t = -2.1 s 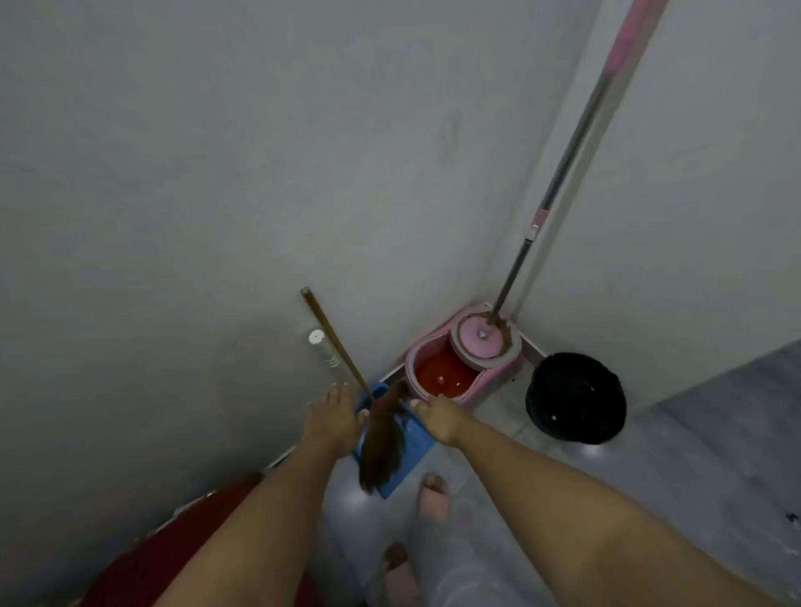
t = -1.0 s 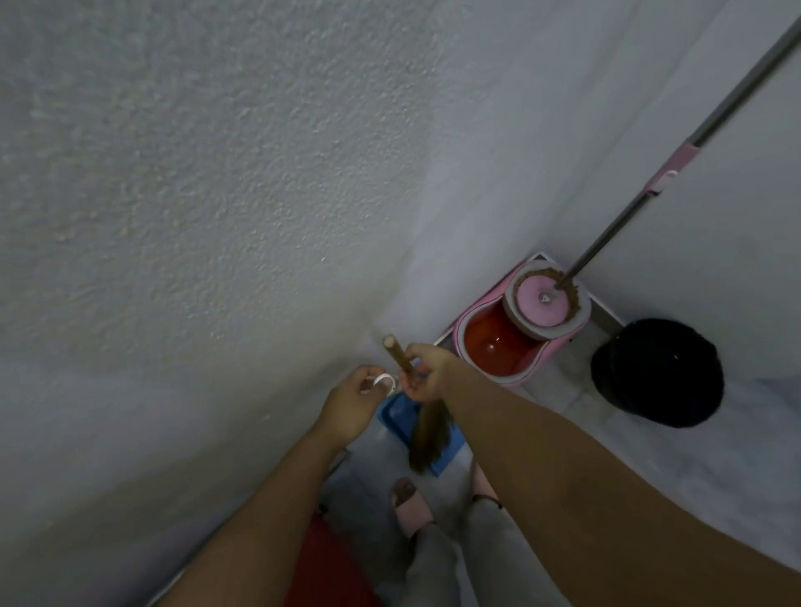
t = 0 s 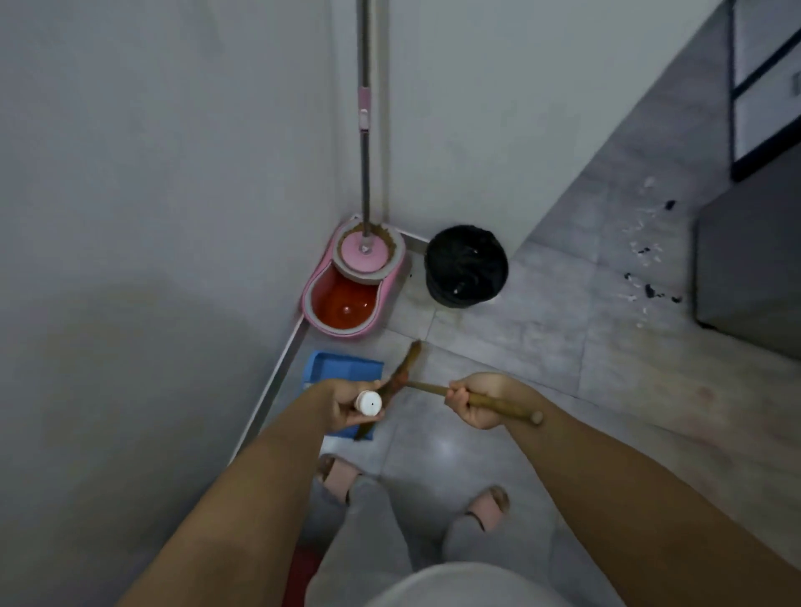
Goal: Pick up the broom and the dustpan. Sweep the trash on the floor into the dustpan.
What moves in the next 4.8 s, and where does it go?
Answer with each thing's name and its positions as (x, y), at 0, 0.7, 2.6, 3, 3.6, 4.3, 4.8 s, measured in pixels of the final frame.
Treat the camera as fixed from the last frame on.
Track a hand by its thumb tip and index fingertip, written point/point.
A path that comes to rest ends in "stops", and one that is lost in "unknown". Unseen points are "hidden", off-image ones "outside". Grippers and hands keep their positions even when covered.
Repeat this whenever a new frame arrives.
straw broom with wooden handle: (419, 387) (763, 387) outside (796, 238) (778, 219) outside (781, 183)
blue dustpan with white handle: (343, 386) (629, 369) (715, 210) (721, 187) (715, 183) (693, 158) (718, 152)
left hand: (384, 390)/(380, 400) (614, 384)/(617, 388) (713, 196)/(714, 191) (708, 172)/(713, 166) (697, 165)/(706, 161) (686, 139)/(690, 141) (710, 137)/(713, 135)
right hand: (447, 386)/(450, 393) (748, 401)/(764, 408) outside/(798, 272) unknown

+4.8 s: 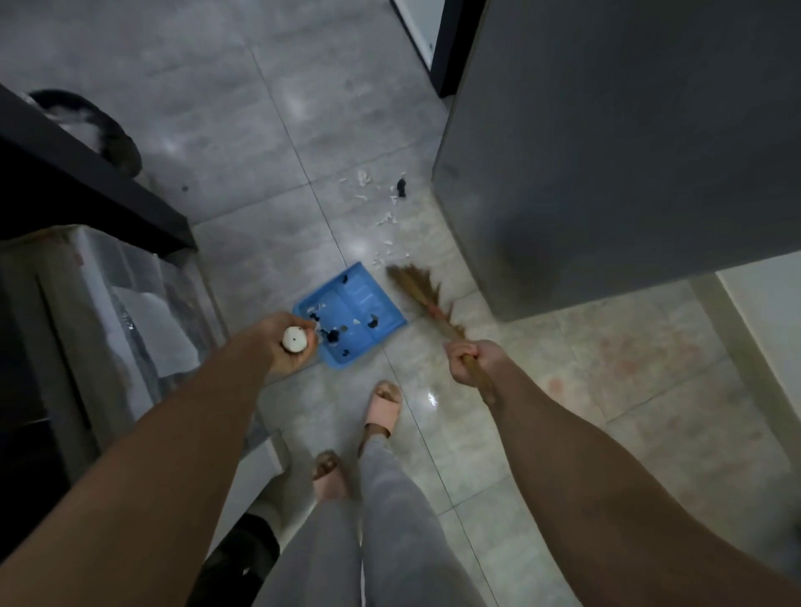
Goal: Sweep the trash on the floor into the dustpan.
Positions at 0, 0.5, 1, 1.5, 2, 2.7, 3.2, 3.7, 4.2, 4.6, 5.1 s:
straw broom with wooden handle: (446, 325) (461, 289) (382, 282) (410, 259) (421, 204) (407, 140) (373, 129) (354, 92) (315, 128) (333, 98) (392, 6)
blue dustpan with white handle: (345, 317) (333, 305) (300, 287) (284, 283) (276, 213) (252, 159) (257, 113) (261, 111) (241, 134) (238, 109) (289, 0)
left hand: (313, 329)/(312, 334) (294, 316)/(295, 321) (253, 296)/(254, 303) (245, 284)/(242, 290) (238, 229)/(237, 234) (210, 169)/(209, 171) (215, 121)/(213, 122) (209, 127)/(211, 130) (191, 153)/(196, 159) (204, 116)/(201, 116) outside
right hand: (457, 346)/(470, 342) (490, 324)/(481, 313) (413, 305)/(408, 292) (441, 289)/(428, 282) (434, 221)/(437, 206) (427, 174)/(410, 166) (383, 146)/(385, 129) (381, 118)/(363, 115) (333, 147)/(322, 136) (359, 124)/(341, 121) (404, 27)/(402, 25)

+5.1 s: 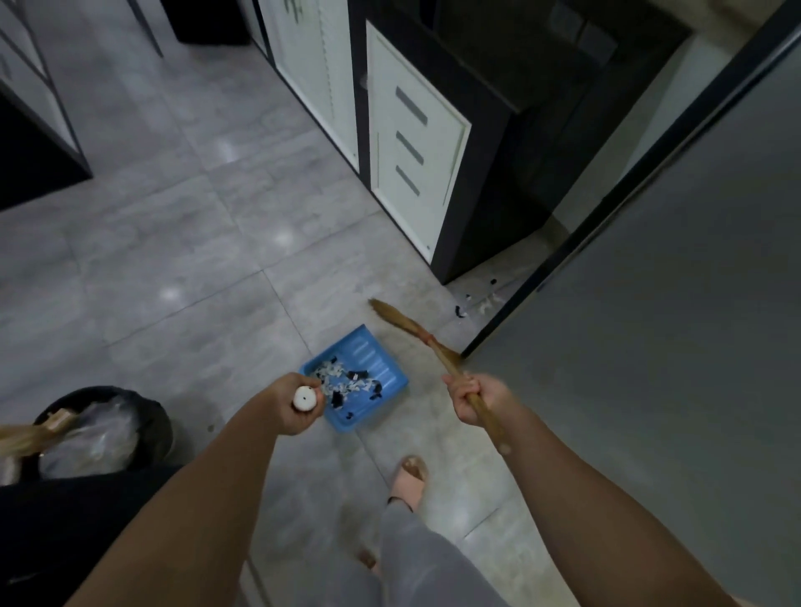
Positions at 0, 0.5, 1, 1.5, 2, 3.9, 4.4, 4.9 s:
straw broom with wooden handle: (442, 355) (472, 285) (485, 228) (523, 199) (496, 229) (501, 250) (460, 267) (380, 262)
blue dustpan with white handle: (352, 379) (369, 300) (393, 233) (418, 208) (409, 214) (422, 231) (404, 229) (315, 230)
left hand: (319, 385)/(317, 391) (345, 297)/(339, 299) (368, 232)/(364, 232) (382, 207)/(381, 211) (365, 215)/(362, 225) (359, 216)/(355, 230) (343, 216)/(337, 229) (255, 215)/(252, 223)
right hand: (459, 379)/(453, 368) (478, 300)/(472, 297) (483, 241)/(483, 237) (519, 211)/(521, 203) (496, 244)/(496, 238) (502, 267)/(505, 259) (457, 284)/(460, 278) (383, 281)/(375, 275)

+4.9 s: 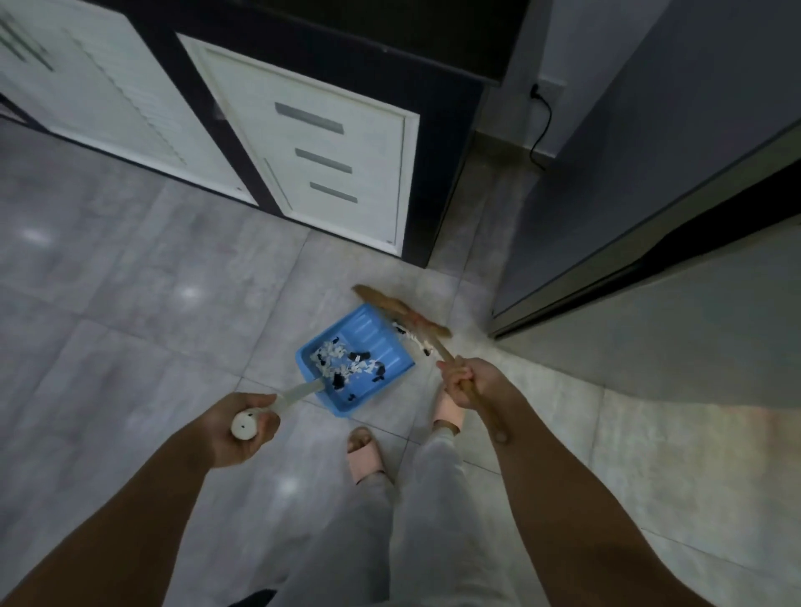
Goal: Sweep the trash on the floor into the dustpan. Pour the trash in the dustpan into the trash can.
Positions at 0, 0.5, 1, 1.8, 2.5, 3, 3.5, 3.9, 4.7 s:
straw broom with wooden handle: (434, 342) (449, 361) (366, 390) (346, 404) (543, 450) outside outside outside outside
blue dustpan with white handle: (349, 363) (278, 410) (282, 405) (252, 450) (399, 424) (596, 517) outside outside outside
left hand: (274, 402)/(277, 413) (210, 456)/(215, 467) (220, 447)/(228, 458) (188, 516)/(199, 527) (341, 429)/(336, 439) (551, 473)/(546, 487) outside outside outside
right hand: (453, 359)/(443, 362) (448, 378)/(453, 383) (408, 405)/(388, 418) (376, 411)/(365, 421) (561, 485)/(553, 469) outside outside outside outside

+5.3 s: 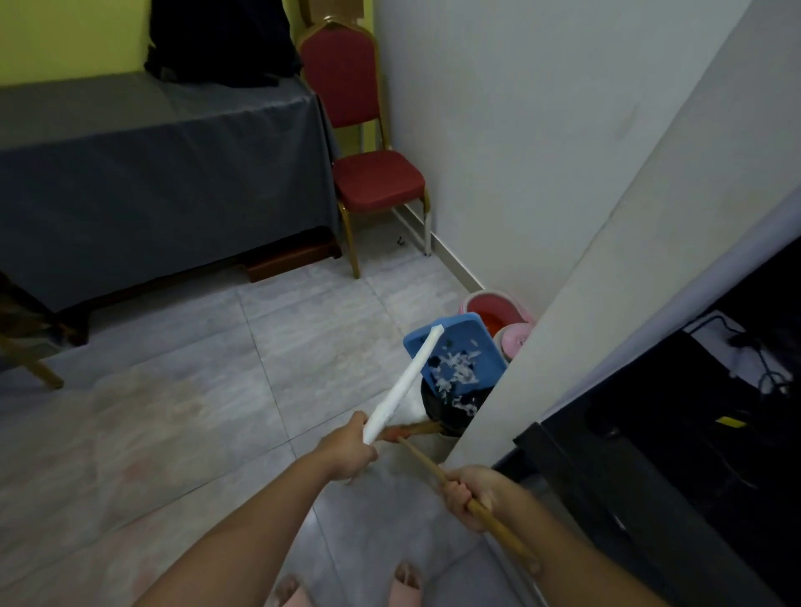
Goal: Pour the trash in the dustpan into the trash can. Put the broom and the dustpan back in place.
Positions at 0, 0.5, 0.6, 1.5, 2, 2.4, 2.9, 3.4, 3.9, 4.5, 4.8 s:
straw broom with wooden handle: (423, 459) (417, 458) (414, 455) (382, 411) (307, 315) (335, 276) (412, 217) (450, 183) (474, 175) (486, 189) (484, 193)
blue dustpan with white handle: (448, 357) (453, 368) (450, 368) (393, 301) (309, 327) (341, 329) (393, 309) (418, 293) (435, 300) (442, 300) (442, 298)
left hand: (376, 450)/(370, 425) (358, 451)/(358, 422) (358, 454)/(358, 427) (296, 389)/(291, 378) (238, 318)/(232, 317) (284, 263)/(278, 261) (373, 195)/(368, 193) (439, 158)/(434, 158) (474, 162)/(470, 165) (484, 171)/(492, 171) (484, 168)/(493, 169)
right hand: (443, 476)/(450, 486) (433, 472)/(438, 480) (431, 473)/(435, 478) (398, 423)/(402, 425) (313, 310)/(305, 306) (348, 268)/(341, 266) (434, 190)/(420, 191) (466, 160)/(463, 161) (497, 148)/(498, 152) (504, 169)/(505, 176) (503, 170)/(512, 181)

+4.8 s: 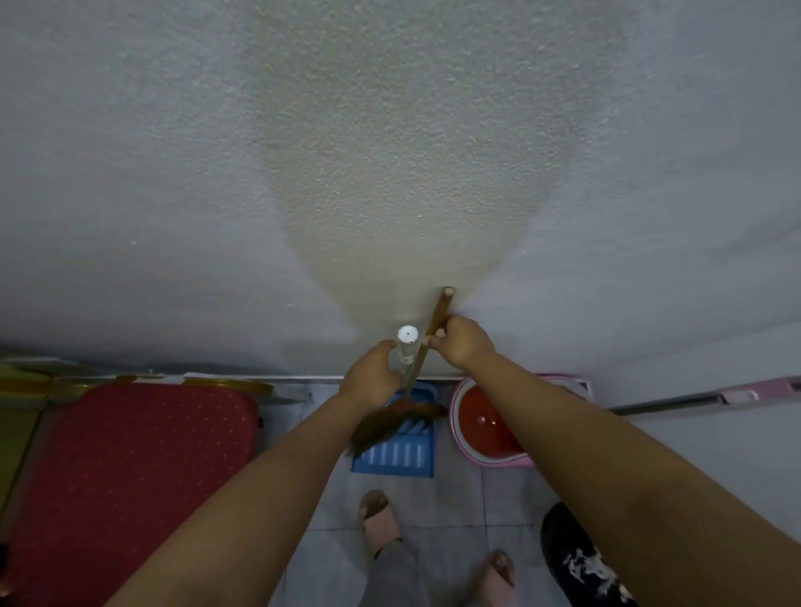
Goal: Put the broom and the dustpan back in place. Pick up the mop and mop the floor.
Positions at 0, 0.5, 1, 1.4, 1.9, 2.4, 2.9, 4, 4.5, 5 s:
straw broom with wooden handle: (412, 378) (421, 360) (421, 360) hidden hidden hidden hidden hidden hidden hidden
pink spin mop with metal pole: (751, 394) (751, 394) (751, 394) (787, 371) outside outside outside outside hidden outside
left hand: (398, 371)/(393, 341) (463, 400)/(454, 382) (631, 389)/(606, 360) outside/(779, 378) outside outside outside outside unknown
right hand: (423, 337)/(437, 328) (532, 389)/(546, 384) outside outside outside outside unknown

